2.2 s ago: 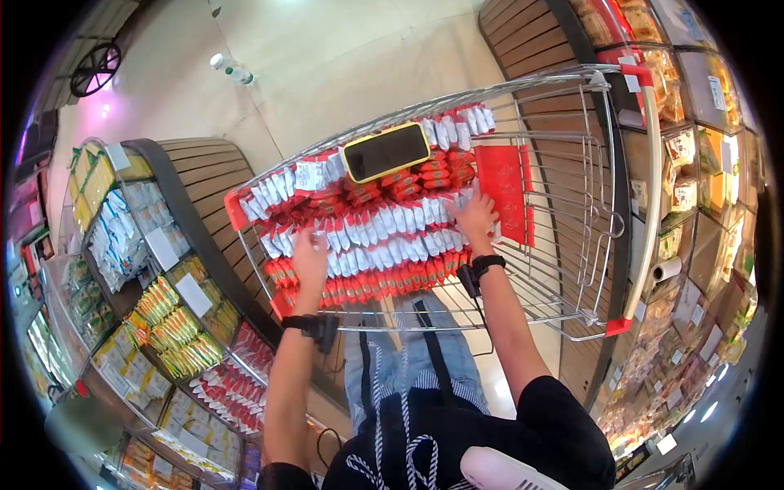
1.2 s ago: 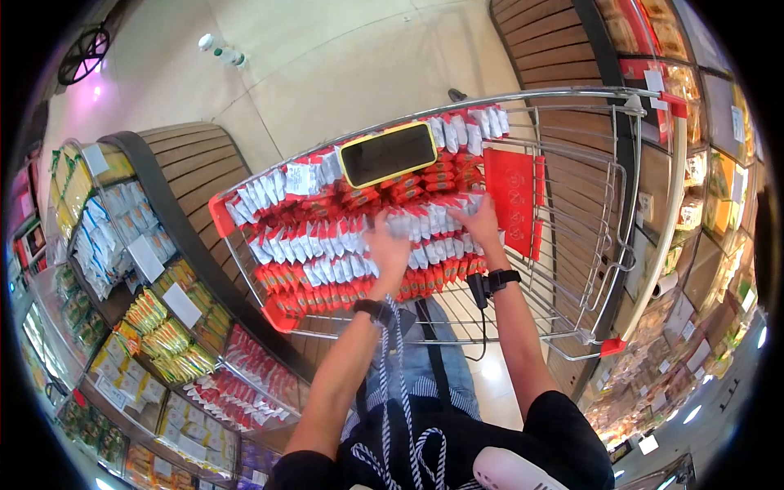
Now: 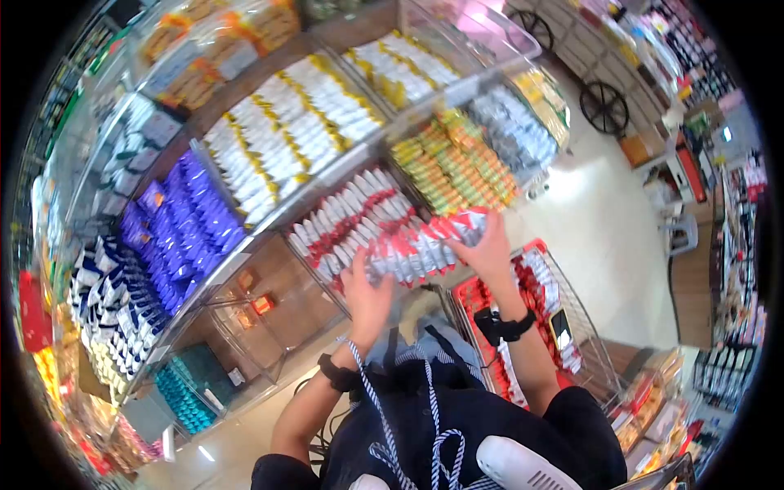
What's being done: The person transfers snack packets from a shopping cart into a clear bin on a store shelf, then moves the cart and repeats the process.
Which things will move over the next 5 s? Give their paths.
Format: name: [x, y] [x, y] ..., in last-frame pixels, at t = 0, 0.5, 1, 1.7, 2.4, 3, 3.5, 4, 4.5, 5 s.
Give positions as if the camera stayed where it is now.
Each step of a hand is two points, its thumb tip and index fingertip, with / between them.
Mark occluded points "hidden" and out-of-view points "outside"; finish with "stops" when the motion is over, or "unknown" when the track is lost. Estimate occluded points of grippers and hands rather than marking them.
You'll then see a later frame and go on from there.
row of red-and-white snack packets: [423, 249] [358, 244] [358, 250] [350, 239] [352, 232] [355, 230] [361, 234] stops
left hand: [390, 276]/[365, 249] [330, 263]/[310, 247] [333, 268]/[316, 255] [345, 254]/[304, 247] [320, 254]/[311, 226] [339, 259]/[307, 240] [332, 255]/[345, 252] [366, 281]/[368, 272] [489, 307]/[488, 305] [516, 285]/[516, 260]
right hand: [449, 241]/[483, 211] [368, 225]/[395, 195] [361, 230]/[383, 194] [361, 218]/[386, 197] [356, 197]/[391, 180] [397, 194]/[367, 206] [413, 188]/[391, 206] [458, 240]/[445, 252] [510, 365]/[507, 369] [521, 326]/[526, 335]

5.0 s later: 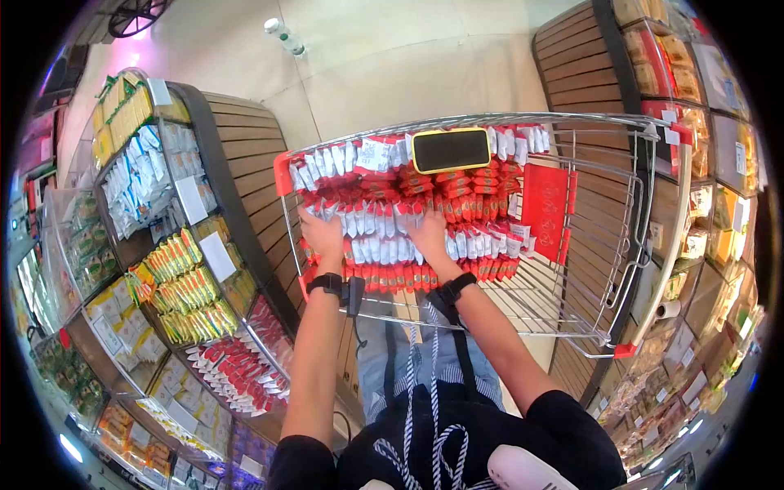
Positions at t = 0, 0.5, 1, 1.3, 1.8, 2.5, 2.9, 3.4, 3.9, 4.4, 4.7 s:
row of red-and-white snack packets: [371, 220] [362, 217] [202, 374] [201, 445] [216, 415] [224, 403] [224, 403] [234, 407] [237, 394] [243, 382] [245, 383]
left hand: [333, 216]/[297, 206] [345, 221]/[325, 198] [241, 348]/[206, 331] [235, 425]/[217, 422] [249, 393]/[238, 389] [255, 395]/[246, 394] [257, 397]/[248, 395] [258, 410]/[249, 410] [255, 397]/[251, 400] [258, 384]/[254, 396] [253, 393]/[255, 400]
right hand: [404, 222]/[427, 211] [396, 224]/[412, 206] [309, 297]/[320, 253] [229, 393]/[205, 369] [225, 383]/[204, 366] [230, 372]/[212, 353] [227, 378]/[208, 359] [236, 378]/[219, 356] [236, 369]/[217, 352] [241, 357]/[219, 347] [243, 354]/[222, 350]

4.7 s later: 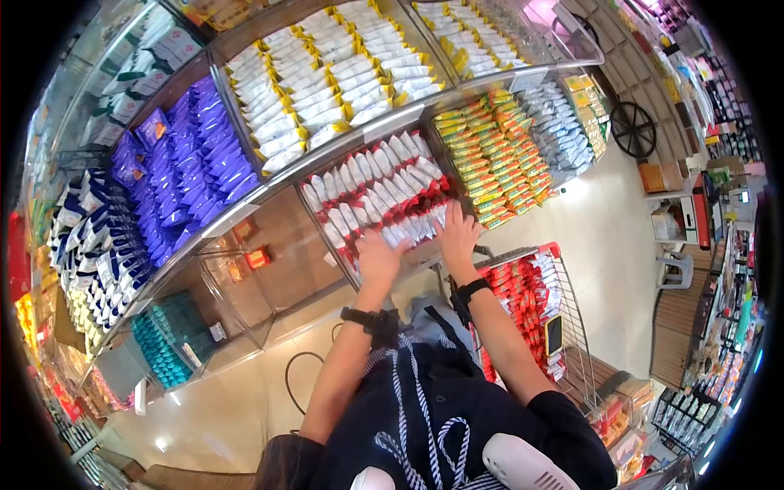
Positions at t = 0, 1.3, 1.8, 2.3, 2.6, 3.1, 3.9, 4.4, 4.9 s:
single red-and-white snack packet: hidden hidden [348, 205] [327, 177] [320, 184] [314, 198] stops
single red-and-white snack packet: hidden hidden hidden hidden hidden [395, 234] [447, 216] [490, 222] [453, 243]
left hand: [409, 240]/[368, 231] [383, 258]/[369, 258] [361, 215]/[342, 216] [339, 175]/[311, 177] [324, 180]/[295, 183] [380, 271]/[388, 254] [391, 261]/[396, 242] [407, 246]/[423, 227] [420, 241]/[433, 220]
right hand: [437, 223]/[453, 203] [399, 252]/[388, 233] [396, 252]/[388, 234] [396, 251]/[387, 230] [396, 250]/[388, 231] [400, 239]/[401, 221] [449, 224]/[459, 216] [493, 229]/[505, 214] [467, 243]/[460, 236]

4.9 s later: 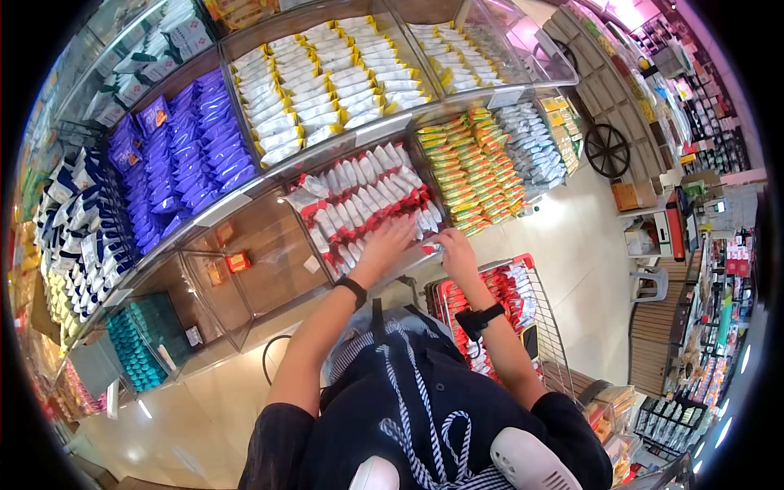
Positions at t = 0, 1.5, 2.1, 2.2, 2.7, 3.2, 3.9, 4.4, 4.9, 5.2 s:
single red-and-white snack packet: [301, 197] [301, 197] [301, 197] [301, 197] [301, 197] [302, 197] [317, 187] [327, 183] [348, 181] [383, 179]
left hand: [400, 245]/[413, 226] [403, 266]/[406, 253] [384, 282]/[380, 281] [375, 280]/[370, 279] [374, 267]/[368, 271] [316, 223]/[317, 191] [306, 225]/[297, 181] [292, 201]/[288, 195] [323, 258]/[322, 241] [316, 259]/[319, 249]
right hand: [446, 246]/[440, 240] [435, 224]/[430, 224] [418, 224]/[403, 234] [412, 220]/[397, 230] [422, 186]/[429, 170] [422, 181]/[425, 176] [339, 199]/[335, 177] [321, 189]/[322, 167] [340, 177]/[359, 164] [373, 169]/[381, 165]

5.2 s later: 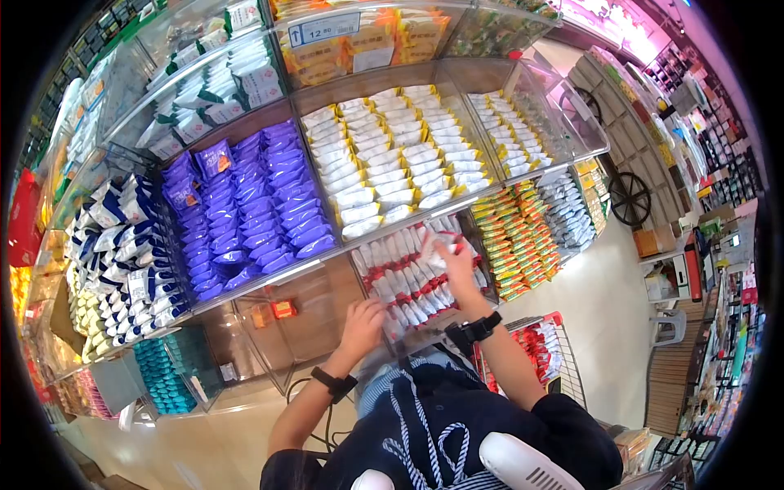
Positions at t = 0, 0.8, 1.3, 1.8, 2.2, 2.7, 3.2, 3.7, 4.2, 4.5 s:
single red-and-white snack packet: [439, 249] [463, 241] [470, 243] stops
single red-and-white snack packet: hidden [391, 314] [399, 333] [397, 311] [380, 291] hidden hidden hidden hidden hidden
left hand: [380, 322]/[385, 314] [385, 305]/[383, 302] [393, 327]/[392, 323] [385, 306]/[384, 300] [348, 303]/[347, 297] [356, 306]/[354, 298] [415, 320]/[417, 305] [492, 358]/[503, 349] [515, 385]/[522, 367] [506, 394]/[513, 370]
right hand: [436, 243]/[441, 238] [453, 244]/[468, 234] [459, 238]/[474, 231] [396, 313]/[396, 294] [379, 294]/[388, 285] [381, 299]/[376, 286] [434, 328]/[432, 311] [514, 415]/[523, 404] [509, 433]/[510, 448] [517, 420]/[515, 440]

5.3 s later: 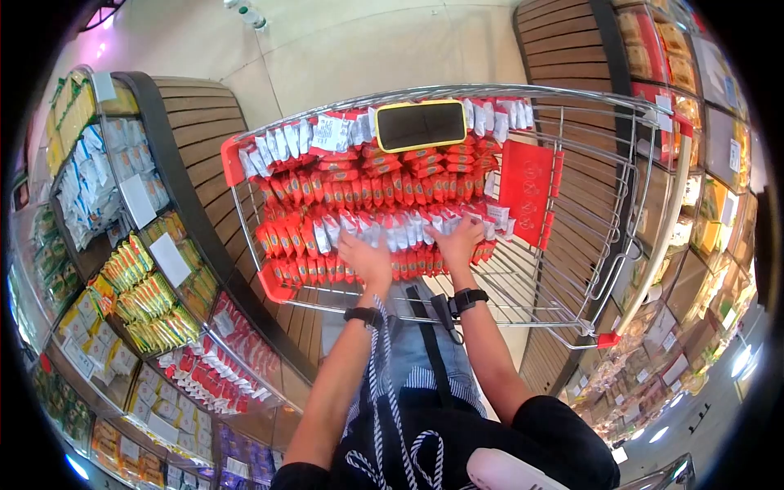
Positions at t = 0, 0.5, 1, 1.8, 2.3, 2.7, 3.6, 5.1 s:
row of red-and-white snack packets: [402, 229] [398, 229] [396, 231] [403, 235] [335, 274] [207, 390] [229, 394] [228, 393]
left hand: [381, 236]/[342, 230] [379, 238]/[344, 214] [379, 238]/[361, 215] [374, 251]/[354, 226] [305, 317]/[269, 294] [217, 420]/[192, 413] [244, 418]/[244, 414] [241, 415]/[242, 423]
right hand: [428, 229]/[468, 213] [430, 230]/[461, 211] [427, 233]/[451, 211] [439, 240]/[461, 212] [391, 266]/[400, 221] [219, 387]/[182, 368] [211, 394]/[187, 378] [190, 386]/[163, 369]

